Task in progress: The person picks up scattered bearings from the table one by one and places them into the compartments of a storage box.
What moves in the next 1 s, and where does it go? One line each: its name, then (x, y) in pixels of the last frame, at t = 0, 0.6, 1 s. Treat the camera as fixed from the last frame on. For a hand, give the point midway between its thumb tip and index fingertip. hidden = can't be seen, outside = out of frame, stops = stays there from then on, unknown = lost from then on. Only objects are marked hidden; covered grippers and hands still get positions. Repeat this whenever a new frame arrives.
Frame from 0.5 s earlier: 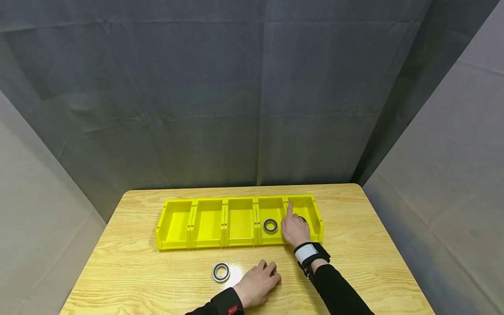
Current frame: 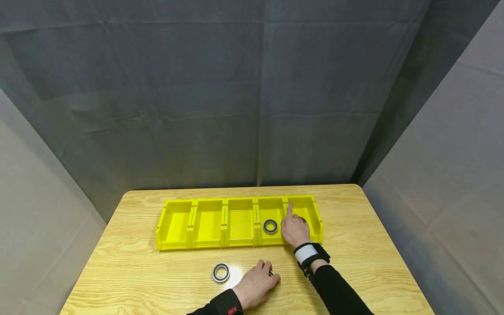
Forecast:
black and silver ball bearing: (269, 274) (262, 268) (252, 254)
left hand: (274, 285) (270, 277) (261, 258)

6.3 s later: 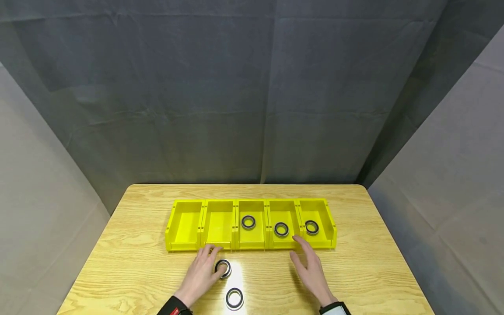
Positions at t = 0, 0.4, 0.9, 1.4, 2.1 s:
left hand: (227, 256) (231, 263) (231, 267) (231, 266) (230, 263)
right hand: (294, 242) (291, 246) (288, 237) (268, 227) (264, 215)

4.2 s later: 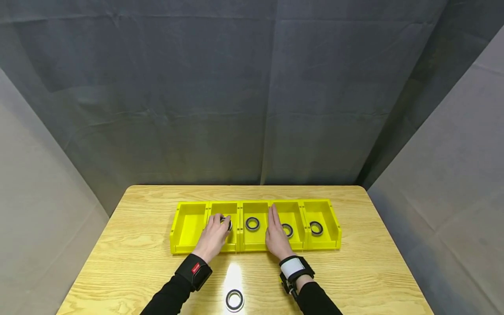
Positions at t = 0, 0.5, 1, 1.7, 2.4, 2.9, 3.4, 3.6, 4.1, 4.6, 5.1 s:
left hand: (232, 223) (233, 226) (231, 230) (232, 232) (233, 231) (230, 231) (234, 242) (237, 249) (242, 271) (245, 289) (244, 298)

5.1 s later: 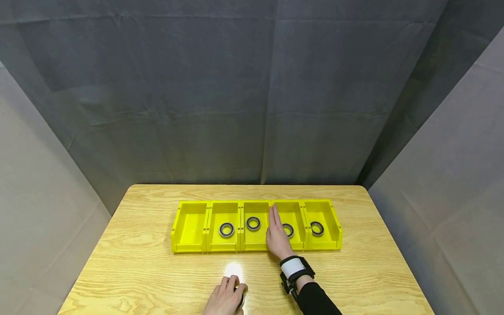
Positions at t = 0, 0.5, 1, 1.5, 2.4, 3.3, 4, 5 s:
black and silver ball bearing: (236, 298) (236, 297) (236, 297) (236, 295) (210, 268) (195, 239) (193, 223) (195, 219)
left hand: (244, 297) (245, 298) (244, 298) (243, 296) (219, 267) (205, 238) (202, 221) (202, 217)

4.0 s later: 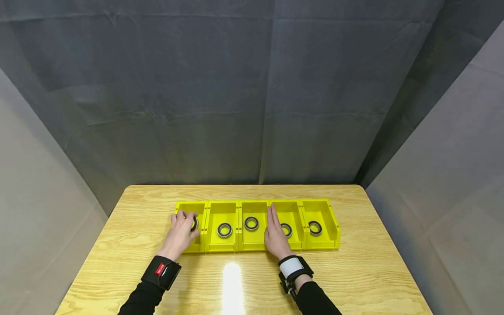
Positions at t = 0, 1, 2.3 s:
black and silver ball bearing: (191, 223) (193, 219) (194, 236)

